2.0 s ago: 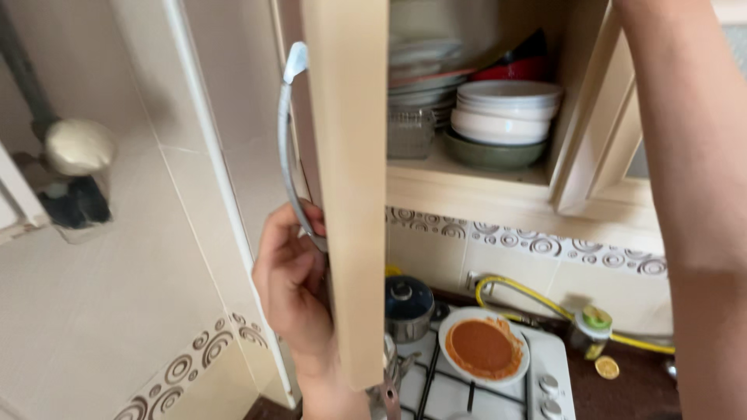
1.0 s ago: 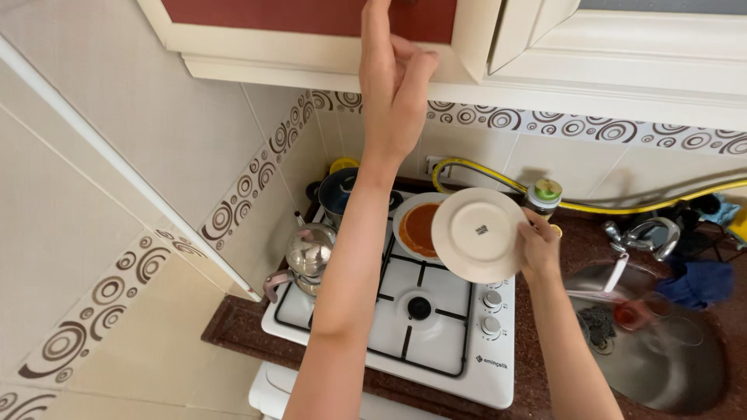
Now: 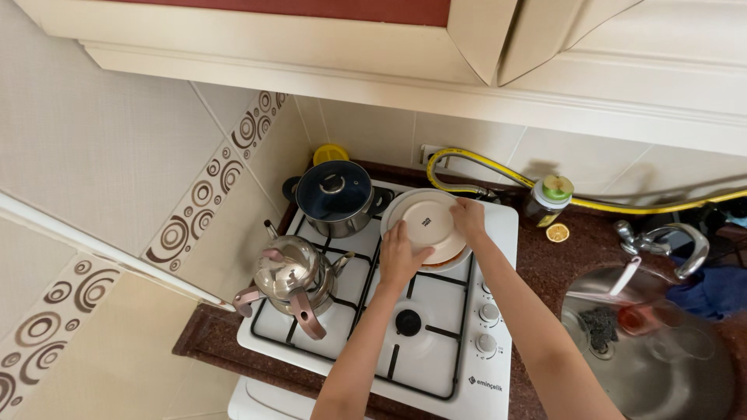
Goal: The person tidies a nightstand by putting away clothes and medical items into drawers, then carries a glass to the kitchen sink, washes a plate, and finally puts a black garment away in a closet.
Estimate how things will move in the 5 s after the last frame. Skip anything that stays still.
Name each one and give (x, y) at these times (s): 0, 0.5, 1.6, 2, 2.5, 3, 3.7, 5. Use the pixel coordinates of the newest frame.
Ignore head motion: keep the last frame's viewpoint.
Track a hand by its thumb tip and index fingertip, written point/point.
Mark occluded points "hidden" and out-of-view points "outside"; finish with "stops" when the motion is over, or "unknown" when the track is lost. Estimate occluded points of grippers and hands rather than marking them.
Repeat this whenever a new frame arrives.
cream plate: (428, 226) (429, 229) (428, 231) (426, 246) (426, 246) hidden hidden hidden
left hand: (430, 250)/(403, 222) (431, 251)/(402, 220) (421, 239)/(400, 220) (468, 384)/(463, 368) outside outside unknown
right hand: (453, 208)/(453, 204) (448, 217)/(456, 207) (532, 311)/(528, 303) (523, 365)/(513, 356) outside outside unknown

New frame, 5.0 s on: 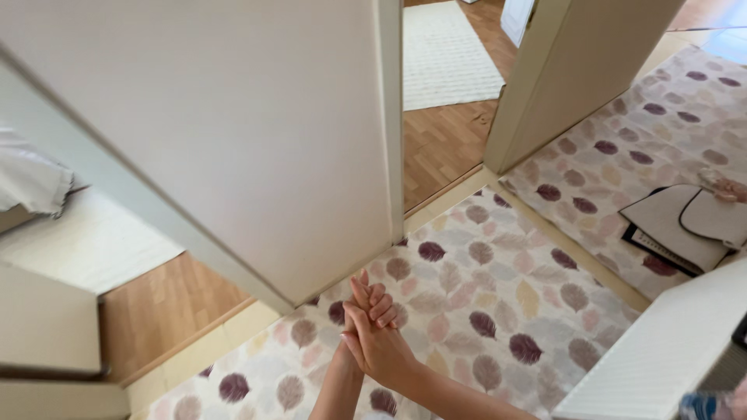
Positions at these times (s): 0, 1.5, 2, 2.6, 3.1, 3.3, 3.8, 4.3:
white bed cover with bow print: hidden (281, 24) (281, 24) (281, 24) (281, 24) (281, 24) (276, 9) (276, 12)
left hand: (359, 273)/(370, 304) (447, 62)/(445, 69) (403, 53)/(406, 67) (389, 9)/(387, 18) (359, 9)/(359, 15) (347, 10)/(347, 16) (337, 17)/(339, 21) (315, 15)/(311, 22)
right hand: (345, 335)/(348, 302) (475, 66)/(472, 71) (446, 47)/(446, 48) (424, 10)/(425, 14) (374, 2)/(377, 4) (354, 5)/(357, 7) (348, 5)/(344, 3) outside

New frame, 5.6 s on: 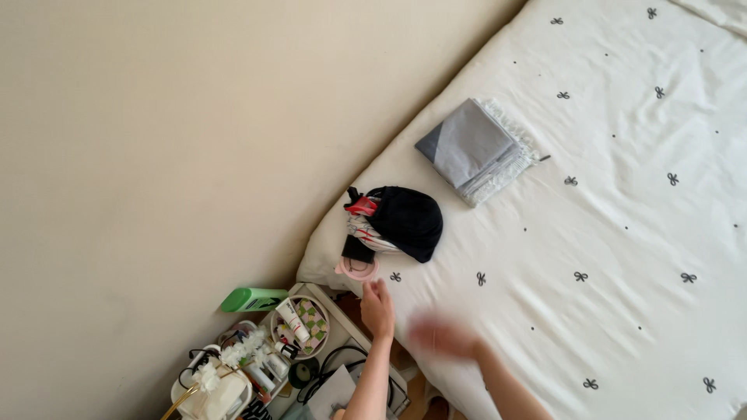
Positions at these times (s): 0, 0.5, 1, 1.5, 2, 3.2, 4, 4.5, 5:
black garment bundle with red and white pieces: (397, 222) (404, 211) outside outside hidden hidden hidden hidden hidden
left hand: (381, 281)/(379, 286) (415, 214)/(411, 210) outside unknown
right hand: (445, 300)/(425, 298) (458, 392)/(445, 391) outside unknown

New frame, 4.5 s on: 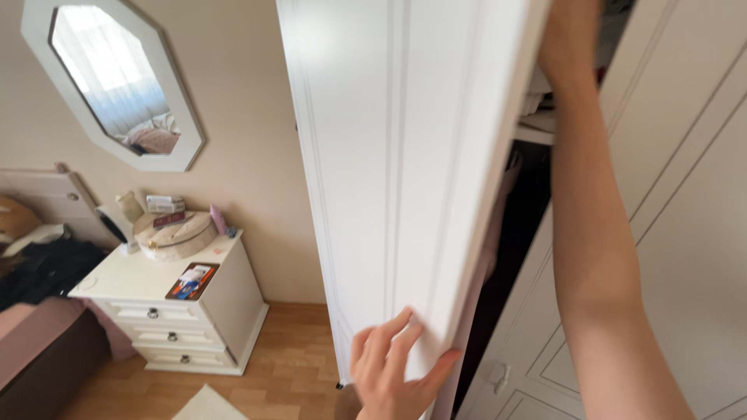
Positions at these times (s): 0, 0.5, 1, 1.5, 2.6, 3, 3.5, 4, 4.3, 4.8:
white wardrobe door: (403, 187) (433, 205) (398, 238) (344, 292) hidden hidden hidden hidden hidden hidden
brown tablet case with cards: (193, 281) (193, 281) (193, 281) (193, 281) (193, 281) (198, 278) (199, 282) (200, 280) (200, 286) (156, 272)
small white patterned packet: hidden hidden (192, 276) (192, 276) (192, 276) (192, 276) (192, 276) (193, 276) (191, 283) (151, 269)
left hand: (455, 350)/(417, 327) (529, 268)/(512, 236) (480, 295)/(473, 270) outside (179, 300)/(176, 299) (176, 286)/(174, 283) (179, 287)/(179, 288) (178, 289)/(177, 287) (178, 298)/(177, 298) (138, 283)/(142, 284)

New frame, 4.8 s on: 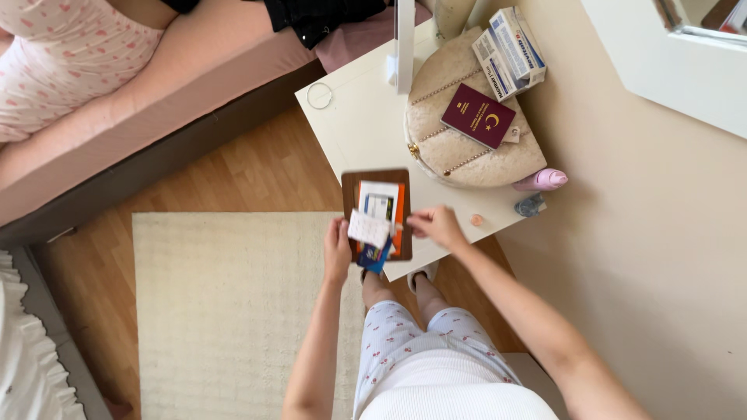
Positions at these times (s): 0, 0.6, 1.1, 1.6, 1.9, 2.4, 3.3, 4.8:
brown tablet case with cards: (377, 216) (388, 171) (450, 150) (461, 130) (464, 131) (464, 131) (469, 131) (473, 129)
small white patterned packet: (369, 229) (382, 184) (447, 160) (463, 139) (474, 138) (432, 140) (461, 111) (439, 142)
burgundy passport: (479, 115) (475, 117) (514, 103) (521, 130) (518, 152) (474, 137) (490, 122) (490, 122)
left hand: (345, 224)/(350, 221) (354, 183)/(358, 181) (416, 159)/(420, 158) (438, 145)/(433, 143) (464, 158)/(461, 128) (447, 143)/(432, 143) (465, 122)/(452, 96) (456, 143)/(449, 141)
right hand: (411, 219)/(409, 219) (488, 148)/(489, 127) (553, 114)/(552, 101) (544, 105)/(555, 88) (535, 124)/(534, 114) (486, 111)/(489, 96) (491, 168)/(507, 128) (513, 104)/(550, 76)

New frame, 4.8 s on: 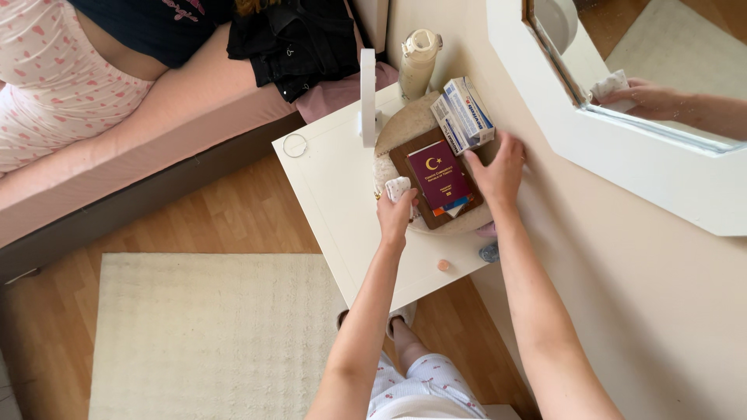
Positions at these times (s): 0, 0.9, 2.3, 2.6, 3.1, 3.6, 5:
small white patterned packet: (398, 189) (405, 191) (411, 172) (401, 177) (402, 186) (385, 241) (406, 288)
white and blue medicine boxes: (462, 115) (460, 110) (463, 168) (445, 175) stops
left hand: (414, 190)/(409, 187) (415, 194)/(403, 190) (428, 179)/(407, 171) (417, 178)/(402, 174) (417, 186)/(405, 184) (401, 235)/(395, 245) (396, 270)/(404, 271)
right hand: (466, 156)/(497, 132) (448, 129)/(490, 120) (452, 197)/(493, 183) (437, 202)/(474, 187) (445, 206)/(468, 194) (503, 247)/(520, 246) (431, 268)/(436, 260)

